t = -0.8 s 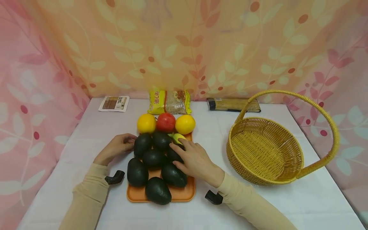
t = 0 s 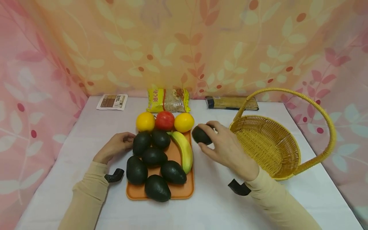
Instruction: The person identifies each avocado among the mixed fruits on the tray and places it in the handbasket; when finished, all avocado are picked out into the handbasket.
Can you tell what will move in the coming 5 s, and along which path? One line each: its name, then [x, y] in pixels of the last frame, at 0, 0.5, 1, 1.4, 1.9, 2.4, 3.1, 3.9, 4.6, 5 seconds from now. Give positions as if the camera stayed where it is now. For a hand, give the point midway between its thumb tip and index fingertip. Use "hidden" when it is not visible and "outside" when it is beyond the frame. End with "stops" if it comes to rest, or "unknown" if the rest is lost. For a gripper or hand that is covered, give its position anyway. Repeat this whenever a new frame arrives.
dark green avocado: [202, 134] [252, 119] [250, 128] [245, 132] [248, 130] [251, 130] stops
dark green avocado: [173, 172] [173, 172] [173, 172] [173, 172] [173, 172] [173, 172] [173, 172] [171, 170] [192, 144] [237, 122]
right hand: [199, 135] [249, 119] [249, 127] [246, 128] [249, 125] [248, 124] [180, 158] [166, 173] [189, 144] [236, 121]

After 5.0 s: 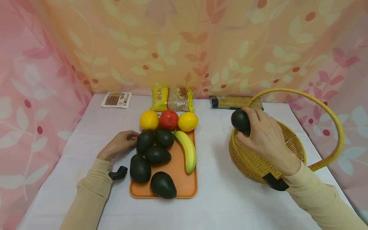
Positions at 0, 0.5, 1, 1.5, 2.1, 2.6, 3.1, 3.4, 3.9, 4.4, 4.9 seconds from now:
dark green avocado: [242, 122] [273, 131] [274, 139] [272, 141] [272, 139] [271, 140] [272, 139] [273, 139] [278, 141] stops
right hand: [241, 121] [270, 134] [275, 142] [272, 142] [273, 136] [271, 138] [272, 137] [270, 136] [239, 124] [178, 159] [156, 184]

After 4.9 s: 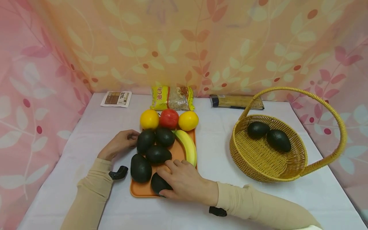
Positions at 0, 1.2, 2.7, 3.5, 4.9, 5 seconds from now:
dark green avocado: [162, 184] [205, 137] [245, 134] [243, 135] [246, 137] [246, 137]
right hand: [157, 184] [203, 137] [245, 134] [243, 136] [242, 122] [239, 119]

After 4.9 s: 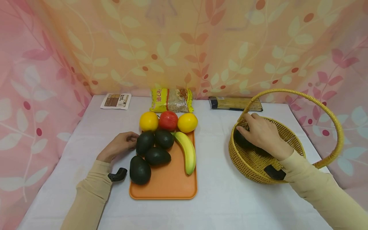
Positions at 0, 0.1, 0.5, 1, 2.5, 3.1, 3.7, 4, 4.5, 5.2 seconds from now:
dark green avocado: [158, 157] [158, 157] [158, 157] [158, 157] [159, 163] [180, 139] [246, 133] [253, 146] [250, 154] [248, 152]
right hand: [240, 123] [237, 121] [217, 125] [176, 149] [154, 167] [176, 141] [241, 134] [250, 146] [247, 156] [246, 152]

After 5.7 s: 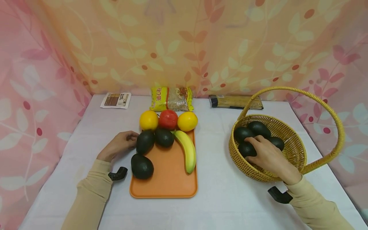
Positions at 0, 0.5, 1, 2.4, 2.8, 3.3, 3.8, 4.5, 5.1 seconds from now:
dark green avocado: [142, 166] [142, 166] [142, 166] [144, 164] [149, 164] [151, 165] [185, 140] [264, 138] [266, 150]
right hand: [246, 150] [241, 138] [193, 143] [139, 177] [144, 173] [146, 169] [179, 142] [261, 138] [264, 151]

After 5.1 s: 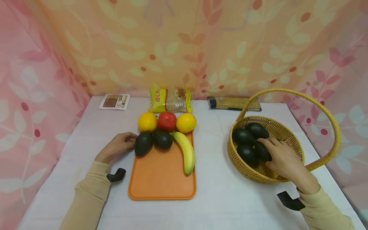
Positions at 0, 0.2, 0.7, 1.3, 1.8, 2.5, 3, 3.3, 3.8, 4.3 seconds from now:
dark green avocado: [264, 151] [263, 153] [263, 156] [262, 155] [266, 159] stops
right hand: [262, 152] [262, 154] [260, 156] [260, 156] [253, 146] [188, 136] [160, 144] [158, 145] [156, 149] [159, 151]

